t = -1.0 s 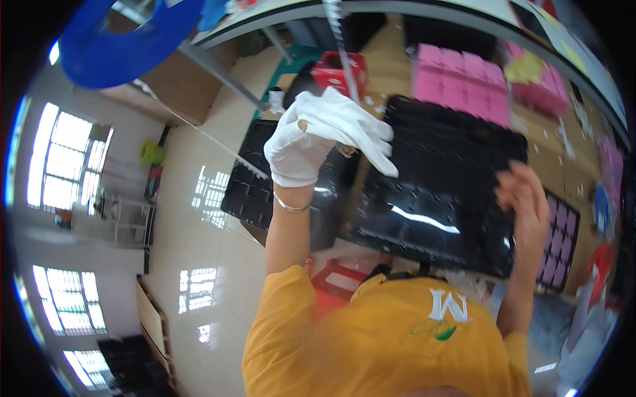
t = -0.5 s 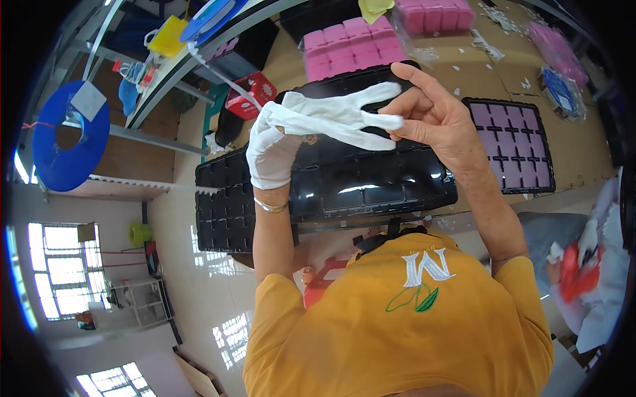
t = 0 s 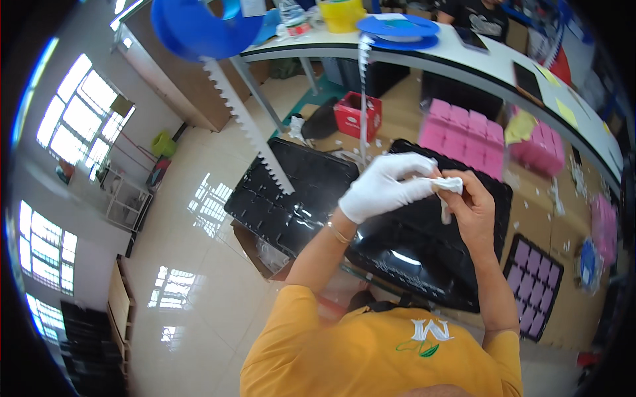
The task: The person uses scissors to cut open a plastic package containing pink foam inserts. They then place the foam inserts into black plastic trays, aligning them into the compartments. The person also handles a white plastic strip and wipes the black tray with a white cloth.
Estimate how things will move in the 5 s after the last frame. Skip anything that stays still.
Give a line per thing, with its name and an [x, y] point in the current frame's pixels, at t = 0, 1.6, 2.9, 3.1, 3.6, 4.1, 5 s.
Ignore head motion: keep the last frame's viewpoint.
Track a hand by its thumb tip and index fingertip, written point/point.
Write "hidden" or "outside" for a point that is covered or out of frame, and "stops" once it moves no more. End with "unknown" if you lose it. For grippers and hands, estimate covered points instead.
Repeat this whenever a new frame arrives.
white fabric glove: [446, 189] [382, 142] [295, 103] [305, 98] hidden hidden hidden
white glove with cut fingertips: [297, 127] [274, 112] [325, 151] [325, 151] [325, 151] [333, 150] [501, 248]
left hand: [425, 178]/[427, 167] [273, 112]/[273, 111] [292, 110]/[293, 103] [309, 141]/[309, 130] [329, 145]/[329, 139] [326, 147]/[326, 143] [472, 231]/[472, 244]
right hand: [441, 195]/[447, 170] [390, 138]/[391, 132] [296, 103]/[296, 97] [311, 93]/[307, 92] [330, 140]/[328, 127] [421, 192]/[417, 175] [468, 261]/[486, 248]

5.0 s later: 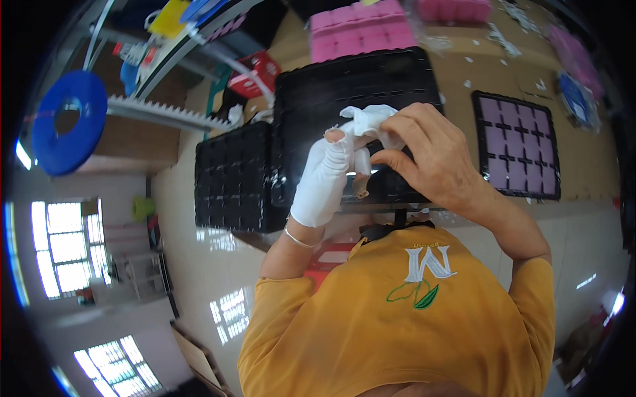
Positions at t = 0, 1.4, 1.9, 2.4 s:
white glove with cut fingertips: [370, 127] [477, 167] [516, 181] [538, 167]
left hand: [340, 125]/[380, 134] [477, 188]/[479, 187] [486, 231]/[488, 229] [496, 234]/[502, 232]
right hand: [384, 156]/[392, 132] [477, 199]/[478, 186] [520, 178]/[515, 163] [513, 128]/[538, 131]

